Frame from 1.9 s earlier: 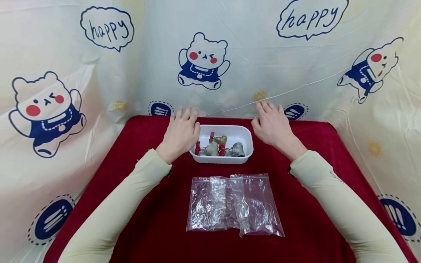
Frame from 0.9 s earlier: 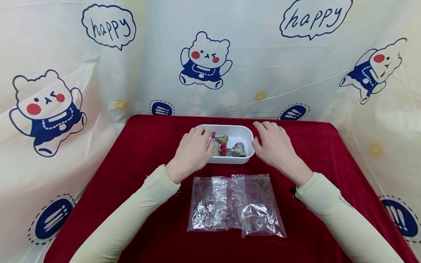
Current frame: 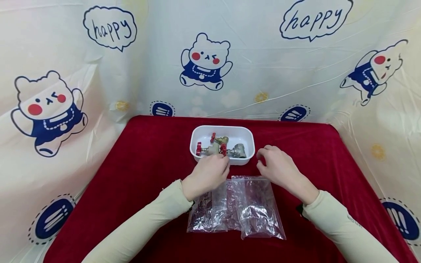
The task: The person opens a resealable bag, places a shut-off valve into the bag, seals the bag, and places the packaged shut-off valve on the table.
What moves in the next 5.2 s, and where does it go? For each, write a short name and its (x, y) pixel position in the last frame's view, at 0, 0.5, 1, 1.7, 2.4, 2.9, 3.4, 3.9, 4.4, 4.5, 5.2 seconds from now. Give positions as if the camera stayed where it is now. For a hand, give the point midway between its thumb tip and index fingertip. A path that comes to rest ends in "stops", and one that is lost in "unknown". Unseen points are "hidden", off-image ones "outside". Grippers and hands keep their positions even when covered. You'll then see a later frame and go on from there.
clear resealable plastic bag: (258, 207) (258, 207) (258, 207) (258, 207) (258, 208) (258, 209) (258, 208) (259, 206) (256, 202) (255, 200) (249, 185)
left hand: (221, 167) (226, 176) (230, 185) (234, 202) (236, 205) (234, 205) (231, 195) (230, 191) (227, 182) (228, 181) (234, 173)
right hand: (255, 161) (254, 171) (252, 177) (249, 181) (249, 181) (250, 179) (252, 176) (251, 173) (247, 171) (248, 171) (245, 163)

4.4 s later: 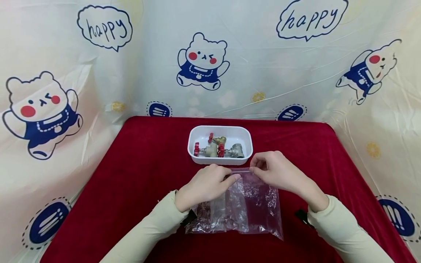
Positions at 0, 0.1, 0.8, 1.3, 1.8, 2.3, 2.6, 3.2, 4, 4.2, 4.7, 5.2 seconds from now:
clear resealable plastic bag: (255, 202) (254, 200) (247, 185) (236, 188) (232, 191) (234, 189) (235, 189) (239, 188) stops
left hand: (226, 183) (226, 182) (232, 173) (229, 167) (223, 167) (227, 164) (227, 167) (229, 167) (228, 167) (228, 166) (226, 168) (227, 170)
right hand: (246, 171) (246, 171) (243, 163) (231, 172) (225, 170) (224, 168) (225, 169) (229, 171) (226, 169) (223, 171) (229, 170) (229, 171)

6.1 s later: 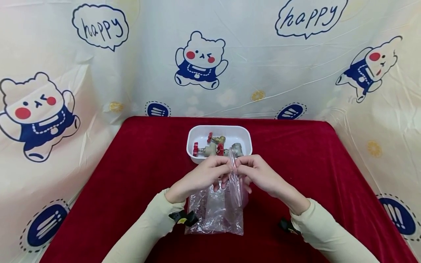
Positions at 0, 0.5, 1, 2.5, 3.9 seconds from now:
clear resealable plastic bag: (237, 187) (235, 186) (237, 186) (245, 179) (236, 175)
left hand: (226, 173) (222, 171) (223, 169) (238, 183) (223, 174)
right hand: (232, 173) (228, 170) (227, 170) (236, 165) (235, 176)

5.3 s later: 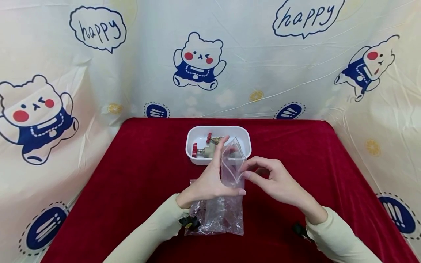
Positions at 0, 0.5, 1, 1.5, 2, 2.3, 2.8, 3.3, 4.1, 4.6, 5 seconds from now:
right hand: (237, 173) (243, 170) (240, 174) (242, 164) (235, 134) (230, 128) (228, 132) (231, 144) (230, 151) stops

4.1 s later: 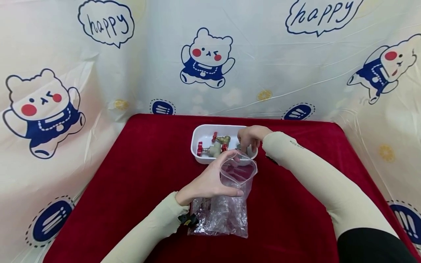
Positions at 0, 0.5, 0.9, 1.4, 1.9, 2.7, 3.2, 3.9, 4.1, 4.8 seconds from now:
clear resealable plastic bag: (237, 176) (238, 177) (240, 176) (240, 177) (240, 175) (239, 169) (238, 168) (239, 168) (240, 166) (240, 164)
silver shut-off valve with red handwheel: (238, 148) (238, 149) (239, 149) (239, 147) (239, 145) (235, 140) (234, 137) (235, 131) (237, 128) (247, 124)
left hand: (235, 172) (236, 173) (237, 172) (238, 173) (237, 170) (236, 164) (236, 163) (237, 162) stops
right hand: (236, 151) (237, 150) (238, 152) (238, 151) (235, 150) (229, 144) (227, 142) (232, 130) (234, 127) (242, 122)

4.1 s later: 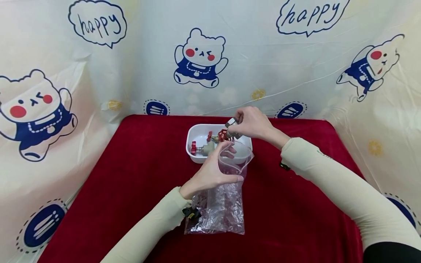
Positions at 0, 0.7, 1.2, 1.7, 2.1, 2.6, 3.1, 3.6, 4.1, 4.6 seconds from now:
silver shut-off valve with red handwheel: (231, 126) (240, 121) (244, 117) (247, 118) (249, 122) (244, 137) (240, 144) (239, 150) (236, 154) (235, 157)
right hand: (228, 126) (236, 121) (241, 114) (245, 113) (247, 118) (241, 132) (234, 141) (235, 147) (233, 150) (232, 154)

